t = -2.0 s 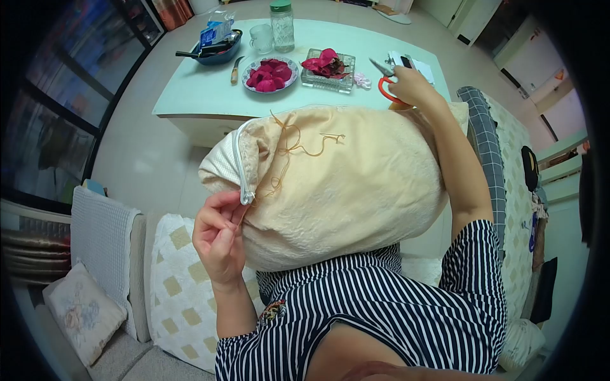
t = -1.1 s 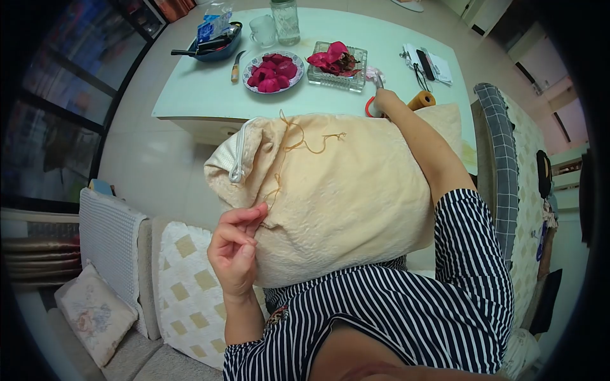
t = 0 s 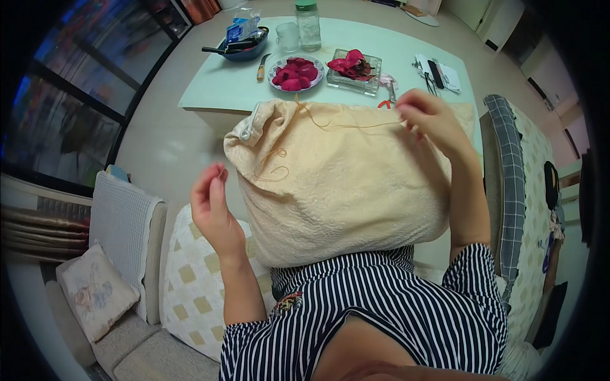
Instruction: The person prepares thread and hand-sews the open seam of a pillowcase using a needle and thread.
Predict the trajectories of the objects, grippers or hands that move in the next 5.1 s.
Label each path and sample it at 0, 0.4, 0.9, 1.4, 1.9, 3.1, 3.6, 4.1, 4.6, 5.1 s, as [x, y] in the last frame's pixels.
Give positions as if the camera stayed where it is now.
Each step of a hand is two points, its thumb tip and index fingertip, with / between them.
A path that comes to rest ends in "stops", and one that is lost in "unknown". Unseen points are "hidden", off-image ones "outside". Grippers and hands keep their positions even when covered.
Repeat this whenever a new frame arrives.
plain beige pillow: [348, 181] [336, 183] [191, 242] [166, 356] [178, 349] stops
needle with golden thread: [362, 126] [381, 180] [293, 252] [240, 270] [239, 266] [313, 189] [283, 231] [290, 222] [284, 227] [294, 221]
left hand: [217, 181]/[223, 168] [233, 146]/[244, 137] [114, 299]/[105, 273] outside outside [236, 242]/[237, 242] [267, 229]/[271, 231] [269, 226]/[273, 228] [271, 219]/[277, 225] [250, 217]/[275, 226]
right hand: [398, 110]/[398, 114] [520, 127]/[515, 118] [334, 181]/[327, 186] [214, 249]/[216, 251] [232, 246]/[235, 248] [400, 126]/[393, 123] [281, 224]/[269, 214] [291, 207]/[290, 203] [281, 226]/[276, 219] [289, 213]/[288, 210]

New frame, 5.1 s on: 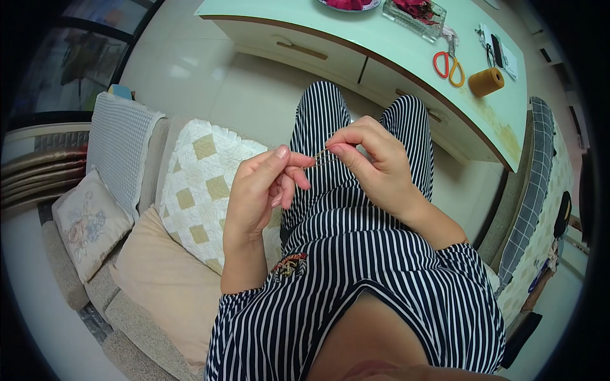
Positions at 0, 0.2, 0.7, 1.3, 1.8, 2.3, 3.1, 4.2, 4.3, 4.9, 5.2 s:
needle with golden thread: [321, 153] [323, 148] [323, 146] [318, 148] [334, 134] [326, 150] [336, 149] [326, 146] [331, 142] [339, 137] [336, 136]
left hand: [277, 144]/[308, 160] [283, 150]/[309, 165] [306, 167]/[312, 168] [301, 147]/[297, 141] [303, 147]/[299, 139] [316, 155]/[314, 148] [323, 174]/[307, 155] [321, 150]/[316, 143] [322, 152]/[316, 149] [323, 159]/[312, 159] [318, 155]/[311, 152]
right hand: [334, 148]/[333, 143] [339, 141]/[338, 136] [343, 135]/[342, 129] [334, 153]/[335, 144] [361, 124]/[361, 117] [336, 153]/[324, 117] [347, 154]/[343, 142] [340, 153]/[336, 144] [346, 145]/[344, 136] [356, 130]/[355, 122] [361, 130]/[360, 121]

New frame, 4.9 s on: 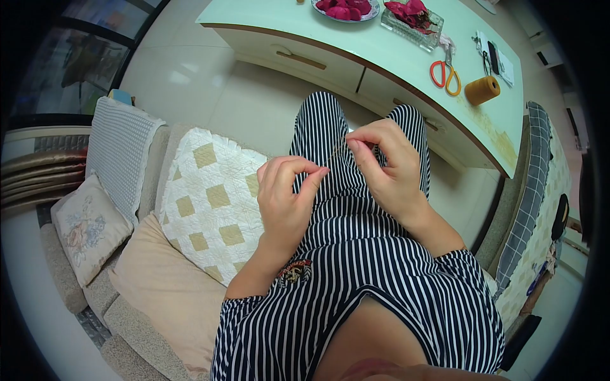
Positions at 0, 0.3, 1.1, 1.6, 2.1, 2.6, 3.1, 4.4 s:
needle with golden thread: [337, 150] [335, 150] [323, 153] [329, 156] [316, 166] [298, 168] [272, 167] [239, 197]
left hand: [322, 172]/[311, 171] [317, 167]/[310, 165] [313, 159]/[309, 155] [318, 171]/[302, 173] [304, 184]/[285, 181] [262, 187]/[258, 184] [225, 197]/[223, 195] [307, 291]/[305, 288]
right hand: [354, 144]/[352, 137] [358, 144]/[358, 136] [335, 157]/[335, 150] [340, 152]/[340, 145] [330, 155]/[331, 151] [307, 165]/[306, 160] [281, 160]/[277, 156] [290, 245]/[299, 235]

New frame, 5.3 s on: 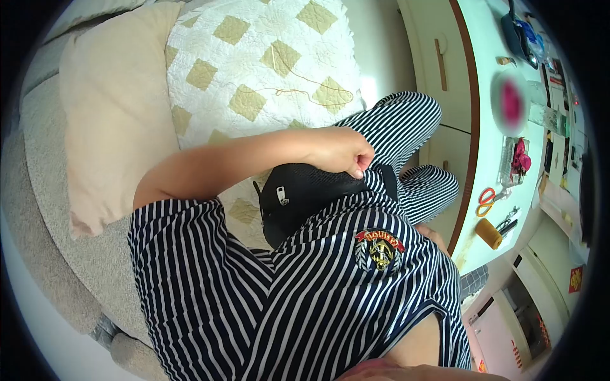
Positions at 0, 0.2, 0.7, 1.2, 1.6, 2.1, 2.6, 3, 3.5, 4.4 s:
floral pillow: [91, 11] [91, 11] [91, 11] [91, 11] [91, 11] [91, 11] [91, 11] hidden hidden [452, 66]
needle with golden thread: [305, 86] [305, 86] [305, 86] [281, 87] [304, 55] [358, 70] [334, 85] [338, 97] [372, 125] hidden
left hand: [360, 177]/[356, 171] [360, 175]/[357, 170] [293, 189]/[289, 190] [259, 143]/[262, 139] [293, 39]/[302, 36] outside [132, 4]/[137, 6] unknown
right hand: [408, 240]/[407, 236] [408, 241]/[405, 236] [350, 120]/[345, 115] [288, 66]/[276, 59] [298, 39]/[297, 38] [388, 52]/[379, 51] [412, 90]/[405, 89] [425, 115]/[418, 113] [446, 153]/[438, 149] [453, 112]/[445, 117]

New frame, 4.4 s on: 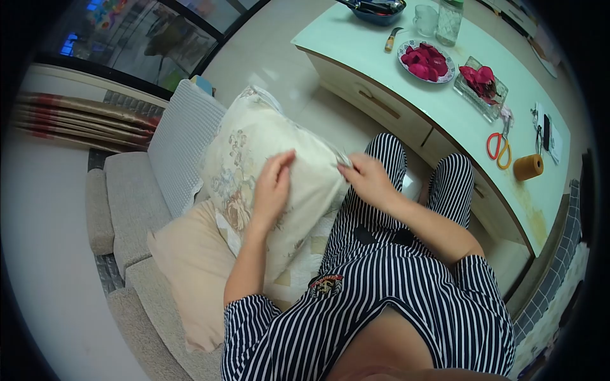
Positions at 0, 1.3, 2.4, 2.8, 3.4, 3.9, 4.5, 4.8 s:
floral pillow: [272, 181] [462, 178] [500, 192] [481, 182] [434, 169] [465, 180] [445, 176] [436, 173]
needle with golden thread: hidden hidden hidden hidden [537, 186] [557, 206] [554, 201] [549, 201]
left hand: [287, 168]/[291, 152] [487, 114]/[495, 137] [544, 89]/[530, 81] [504, 147]/[523, 134] [375, 168]/[358, 154] [456, 167]/[462, 160] [355, 174]/[362, 169] [331, 168]/[335, 159]

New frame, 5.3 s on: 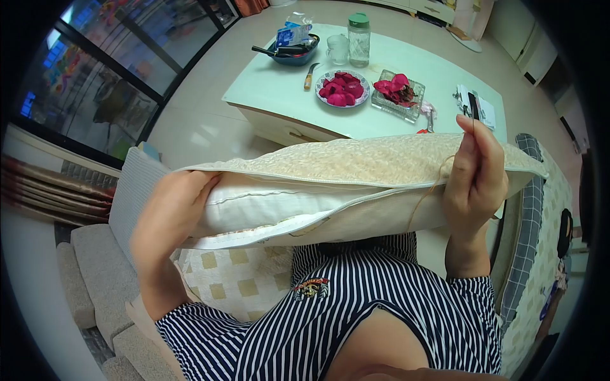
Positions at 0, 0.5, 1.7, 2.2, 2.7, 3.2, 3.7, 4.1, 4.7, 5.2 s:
floral pillow: [343, 190] [359, 183] [369, 178] [371, 179] [383, 180] [388, 180] [389, 169] [390, 171] [390, 176] [387, 175]
needle with golden thread: [443, 170] [439, 161] [435, 156] [428, 154] [437, 154] [437, 157] [436, 161] [410, 177] [410, 180] [395, 176]
left hand: [214, 182]/[218, 178] [297, 190]/[311, 179] [309, 192]/[305, 191] [303, 186]/[312, 169] [340, 184]/[345, 161] [344, 186]/[347, 175] [369, 167]/[365, 149] [371, 171]/[366, 157] [371, 178]/[367, 160] [373, 184]/[372, 164]
right hand: [462, 136]/[465, 118] [454, 124]/[459, 108] [443, 113]/[448, 99] [435, 110]/[440, 95] [445, 111]/[451, 95] [442, 111]/[452, 96] [455, 176]/[465, 153] [420, 194]/[424, 177] [418, 197]/[421, 179] [410, 202]/[410, 174]

